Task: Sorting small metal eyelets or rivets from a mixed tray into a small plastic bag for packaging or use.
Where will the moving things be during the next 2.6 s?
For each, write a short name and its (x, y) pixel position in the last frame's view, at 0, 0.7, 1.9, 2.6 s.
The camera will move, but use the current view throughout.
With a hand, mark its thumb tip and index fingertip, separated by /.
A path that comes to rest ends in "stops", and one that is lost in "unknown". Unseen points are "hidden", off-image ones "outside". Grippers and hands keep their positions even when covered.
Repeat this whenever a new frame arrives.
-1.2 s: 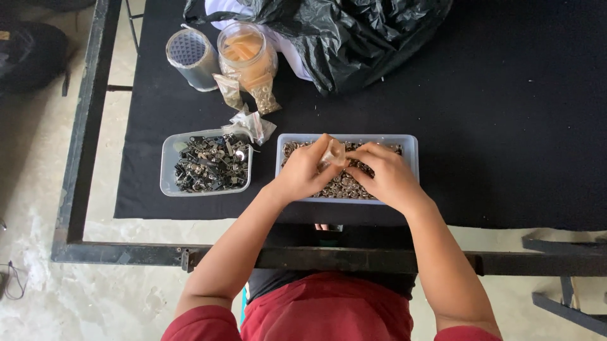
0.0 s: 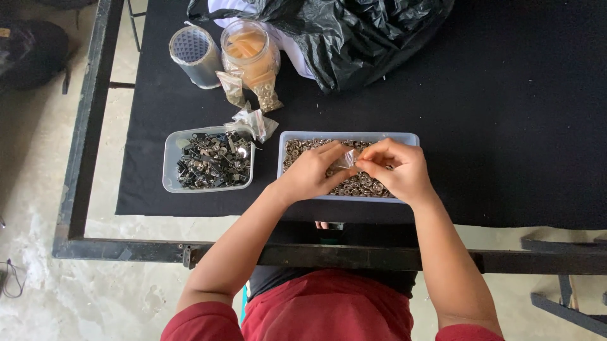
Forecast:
small clear plastic bag: (345, 160) (340, 141) (337, 142) (337, 150)
left hand: (354, 172)/(354, 157) (342, 148)/(346, 134) (342, 151)/(335, 149) (351, 167)/(334, 153)
right hand: (358, 163)/(364, 157) (349, 169)/(351, 150) (355, 164)/(350, 159) (347, 168)/(351, 165)

